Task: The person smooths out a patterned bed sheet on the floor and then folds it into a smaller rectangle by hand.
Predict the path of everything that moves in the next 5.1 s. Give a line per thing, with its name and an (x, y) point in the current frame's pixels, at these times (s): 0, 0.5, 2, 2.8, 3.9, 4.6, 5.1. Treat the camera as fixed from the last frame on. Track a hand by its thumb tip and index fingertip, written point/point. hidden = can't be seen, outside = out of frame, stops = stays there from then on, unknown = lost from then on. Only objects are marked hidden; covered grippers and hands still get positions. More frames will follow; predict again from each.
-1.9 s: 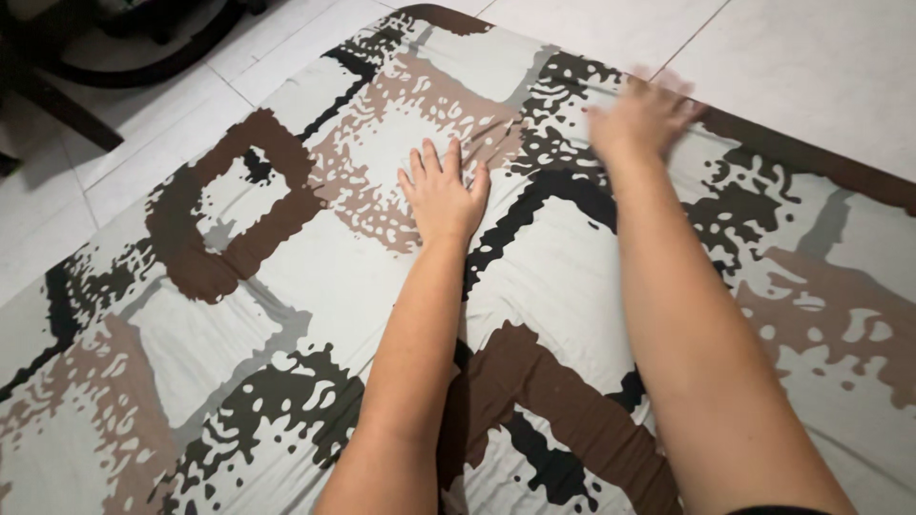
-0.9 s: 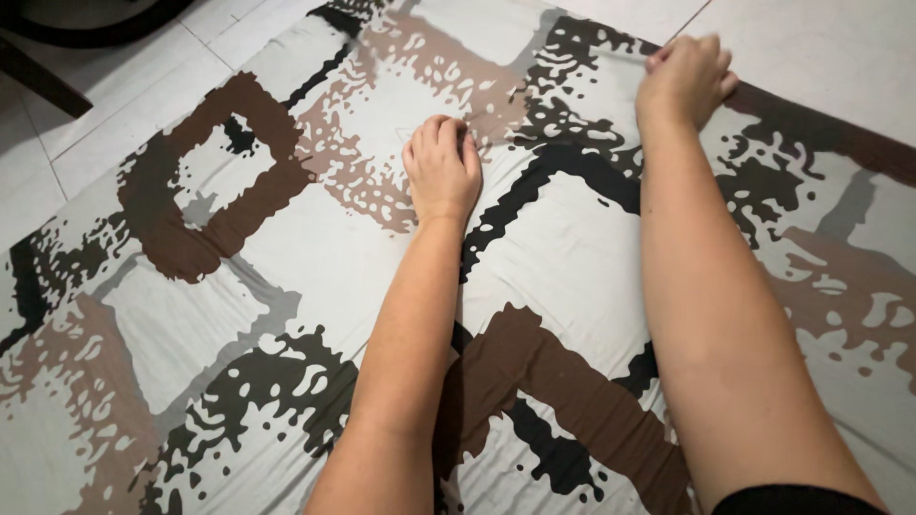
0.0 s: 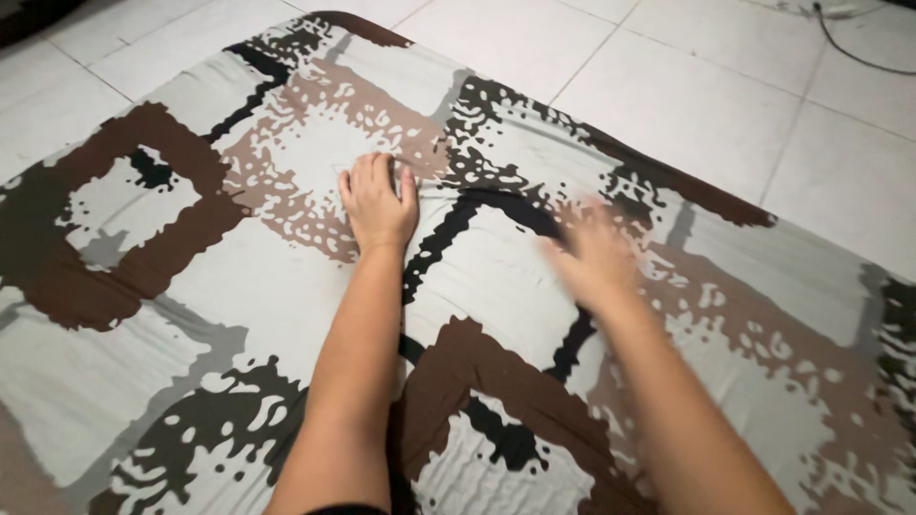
patterned bed sheet: (429, 300) (464, 326) (536, 358) (471, 337) (539, 420) (562, 352) (506, 338)
left hand: (407, 172)/(389, 160) (472, 229)/(430, 196) (597, 304)/(567, 241) (600, 294)/(568, 232) (656, 367)/(629, 317) (632, 395)/(608, 345) (639, 400)/(613, 347)
right hand: (539, 246)/(556, 209) (576, 276)/(612, 230) (567, 221)/(583, 170) (578, 140)/(599, 170) (653, 352)/(677, 304) (638, 287)/(639, 236) (623, 178)/(643, 164)

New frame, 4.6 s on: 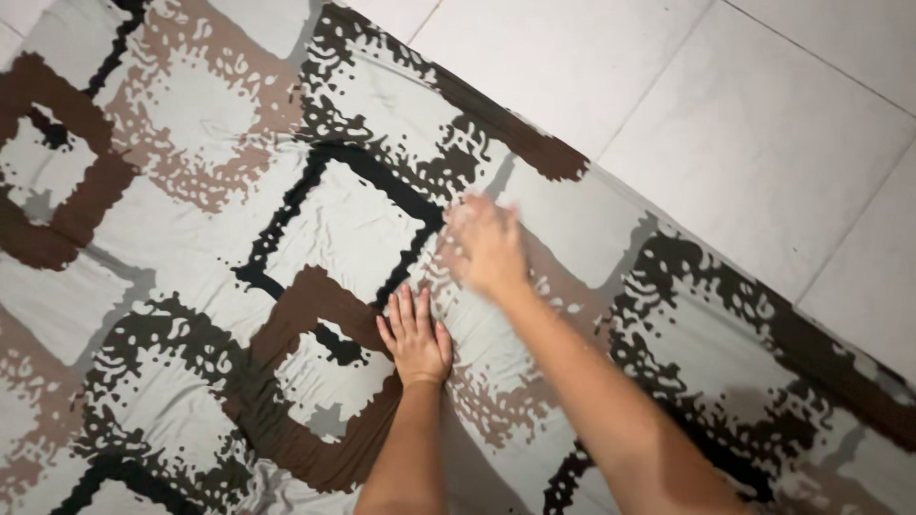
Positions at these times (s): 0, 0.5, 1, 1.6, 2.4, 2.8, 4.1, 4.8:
patterned bed sheet: (379, 300) (339, 291) (375, 301) (442, 340) (433, 341) (432, 336) (509, 385) (533, 387)
left hand: (440, 325)/(424, 291) (443, 329)/(426, 293) (439, 324)/(423, 291) (441, 326)/(424, 293) (441, 328)/(425, 294) (442, 328)/(426, 294) (634, 400)/(586, 355) (631, 399)/(605, 359)
right hand: (451, 247)/(459, 201) (451, 145)/(493, 116) (578, 184)/(594, 206) (534, 302)/(556, 256) (636, 214)/(650, 209) (652, 206)/(660, 213) (662, 289)/(716, 262) (735, 269)/(744, 273)

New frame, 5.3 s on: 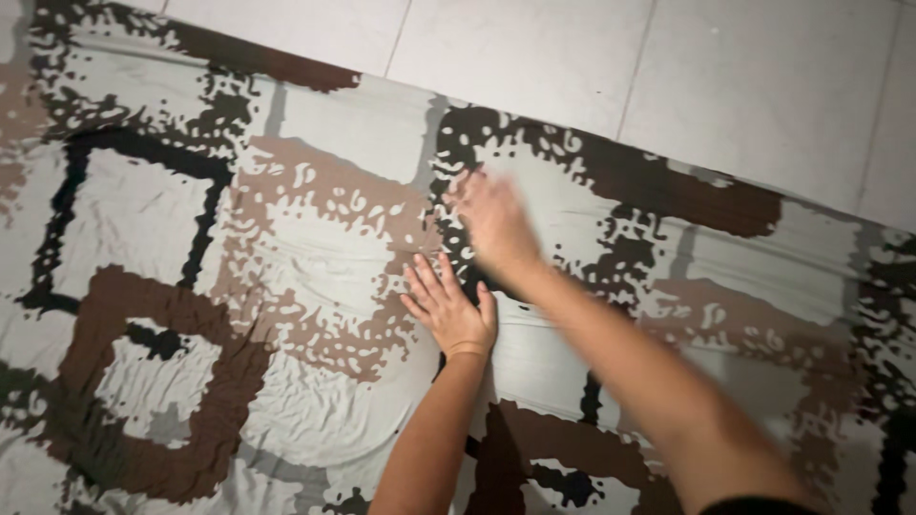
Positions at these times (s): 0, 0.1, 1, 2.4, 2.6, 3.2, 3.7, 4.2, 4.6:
patterned bed sheet: (401, 308) (407, 311) (453, 318) (503, 318) (514, 318) (577, 347) (609, 344) (650, 349) (651, 374)
left hand: (482, 286)/(439, 253) (481, 287)/(438, 255) (481, 289)/(438, 257) (480, 285)/(439, 255) (479, 286)/(438, 254) (479, 284)/(439, 252) (476, 284)/(439, 253) (482, 285)/(443, 254) (527, 288)/(490, 263)
right hand: (464, 216)/(454, 196) (457, 254)/(443, 223) (607, 179)/(598, 179) (695, 172)/(703, 203) (715, 182)/(718, 177) (799, 239)/(851, 215) (873, 233)/(878, 229) (814, 307)/(870, 283) (807, 305)/(871, 283)

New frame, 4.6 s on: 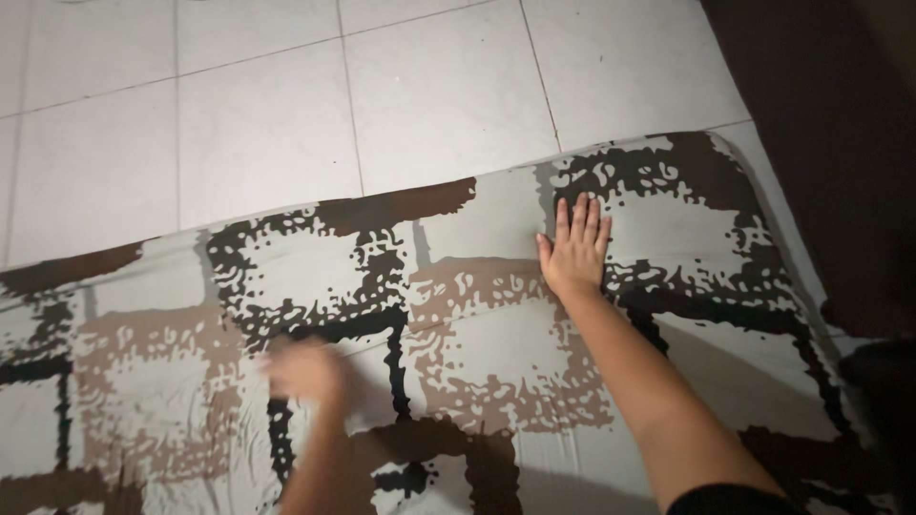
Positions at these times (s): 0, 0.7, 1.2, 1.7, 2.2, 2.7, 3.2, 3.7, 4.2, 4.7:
patterned bed sheet: (451, 351) (473, 349) (465, 348) (462, 344) (460, 332) (454, 338) (462, 339) (474, 344) (446, 359) (376, 380)
left hand: (318, 334)/(277, 329) (527, 315)/(490, 292) (526, 317)/(490, 294) (526, 317)/(490, 294) (528, 317)/(491, 295) (526, 317)/(489, 294) (525, 316)/(489, 294) (525, 314)/(490, 292) (523, 317)/(486, 295) (535, 324)/(511, 303)
right hand: (538, 237)/(564, 198) (551, 218)/(559, 182) (638, 151)/(641, 145) (648, 137)/(652, 138) (658, 139)/(666, 142) (739, 147)/(735, 149) (727, 161)/(736, 156) (582, 239)/(583, 215) (494, 242)/(518, 197) (336, 316)/(362, 230)

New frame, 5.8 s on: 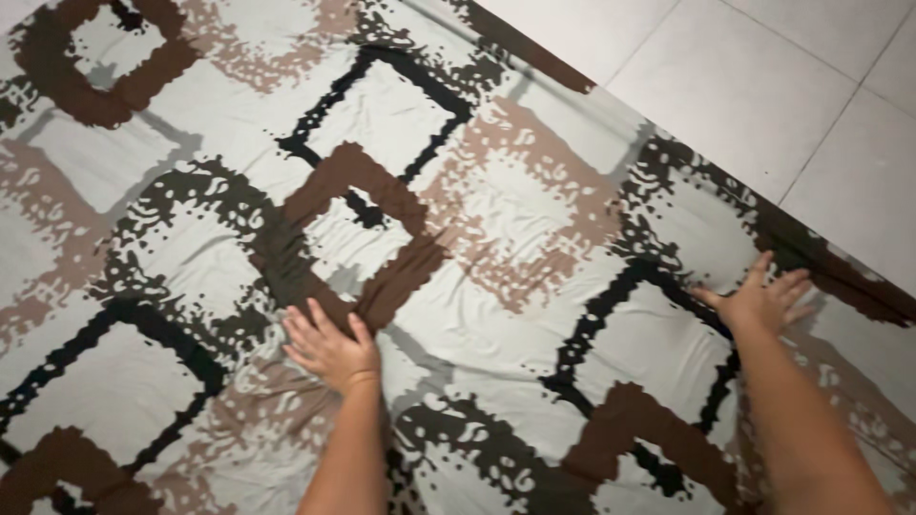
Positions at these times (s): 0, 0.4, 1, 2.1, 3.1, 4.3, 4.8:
patterned bed sheet: (422, 286) (392, 285) (375, 287) (484, 250) (505, 205) (482, 213) (469, 214)
left hand: (352, 314)/(308, 299) (356, 311)/(310, 296) (357, 312)/(311, 297) (599, 223)/(607, 183) (545, 81)/(529, 55) (630, 192)/(653, 162) (614, 184)/(630, 149)
right hand: (690, 294)/(774, 254) (659, 250)/(704, 237) (376, 251)/(369, 214) (641, 203)/(692, 182) (646, 205)/(687, 181) stops

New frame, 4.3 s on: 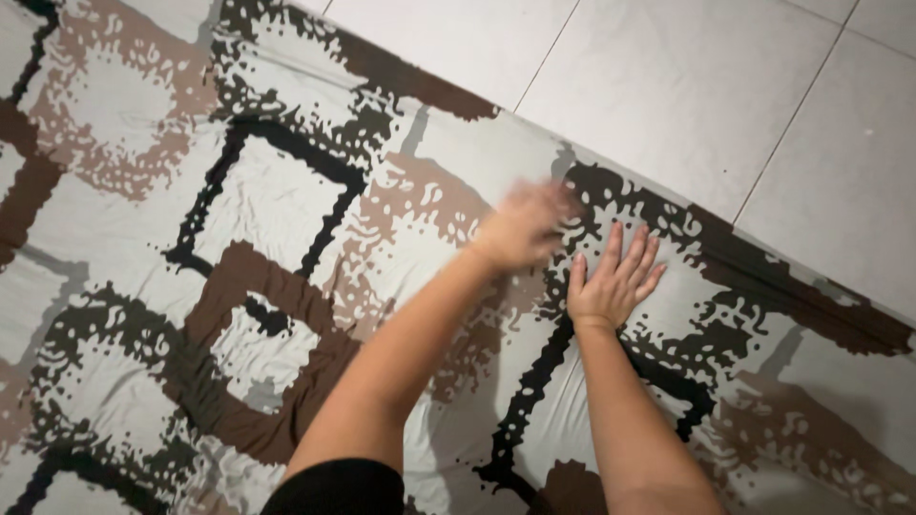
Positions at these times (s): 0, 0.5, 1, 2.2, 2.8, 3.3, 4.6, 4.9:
patterned bed sheet: (394, 300) (378, 305) (375, 301) (394, 330) (450, 345) (448, 347) (507, 369) (509, 363)
left hand: (555, 246)/(576, 208) (534, 241)/(548, 197) (395, 123)/(363, 90) (541, 326)/(523, 285) stops
right hand: (578, 255)/(619, 224) (579, 257)/(620, 225) (578, 257)/(620, 226) (581, 259)/(621, 228) (701, 249)/(741, 225) (588, 285)/(611, 250) (564, 335)/(578, 300) (759, 329)/(807, 328)

